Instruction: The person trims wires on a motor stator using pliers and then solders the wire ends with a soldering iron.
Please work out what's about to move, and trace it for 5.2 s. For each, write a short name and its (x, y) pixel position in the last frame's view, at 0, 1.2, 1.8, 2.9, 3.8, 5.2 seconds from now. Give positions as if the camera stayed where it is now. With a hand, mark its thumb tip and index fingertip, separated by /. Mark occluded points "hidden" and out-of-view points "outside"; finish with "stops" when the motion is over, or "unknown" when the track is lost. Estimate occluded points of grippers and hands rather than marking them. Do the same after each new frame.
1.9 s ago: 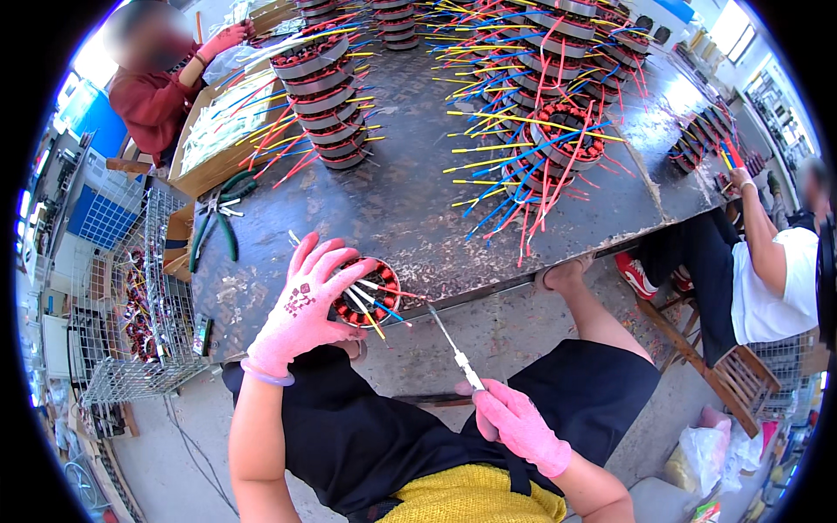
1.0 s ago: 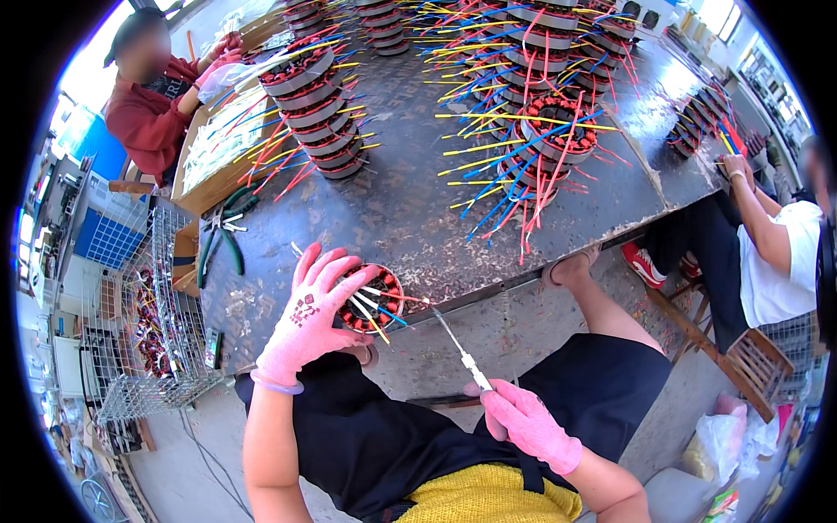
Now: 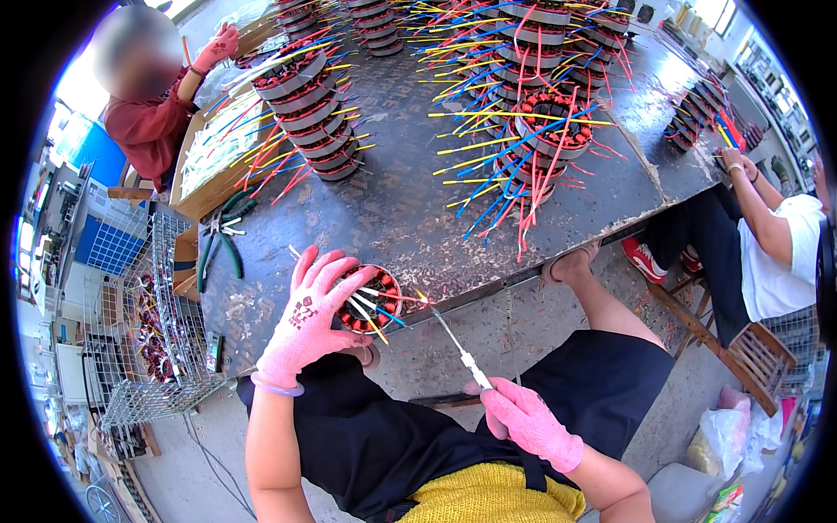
motor stator with red windings and colored wires: (365, 299) hidden (363, 295) (354, 326) (337, 324) (321, 334)
soldering torch with thin metal nozzle: (473, 369) (473, 367) (493, 366) (553, 364) (564, 363) (506, 406)
right hand: (487, 395)/(469, 393) (487, 393)/(468, 391) (507, 396)/(487, 390) (567, 395)/(563, 422) (577, 396)/(551, 394) (535, 447)/(494, 433)

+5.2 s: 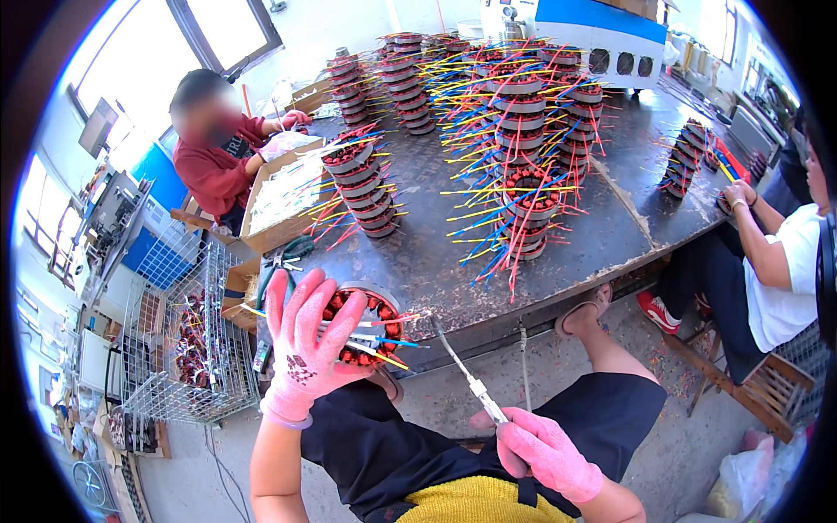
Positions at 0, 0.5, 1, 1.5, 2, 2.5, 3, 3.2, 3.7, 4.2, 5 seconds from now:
motor stator with red windings and colored wires: (358, 327) (357, 327) (357, 328) (357, 329) (354, 342) (300, 143) (337, 144) stops
soldering torch with thin metal nozzle: (484, 396) (484, 396) (484, 396) (483, 397) (531, 377) (584, 342) (582, 339) (580, 338) (589, 342) (604, 346) (618, 332)
left hand: (366, 351)/(356, 296) (366, 352)/(355, 298) (371, 358)/(358, 298) (370, 358)/(358, 297) (381, 376)/(349, 303) (318, 171)/(298, 123) (354, 157)/(335, 120) (354, 162)/(334, 119) (343, 180)/(327, 120) (356, 236)/(341, 222) (395, 220)/(348, 213)
right hand: (504, 428)/(476, 422) (504, 428)/(476, 421) (504, 428)/(477, 420) (502, 429)/(476, 422) (544, 403)/(516, 402) (592, 365)/(592, 399) (593, 361)/(590, 392) (593, 363)/(586, 393) (599, 365)/(597, 399) (614, 370)/(611, 403) (628, 355)/(614, 383)

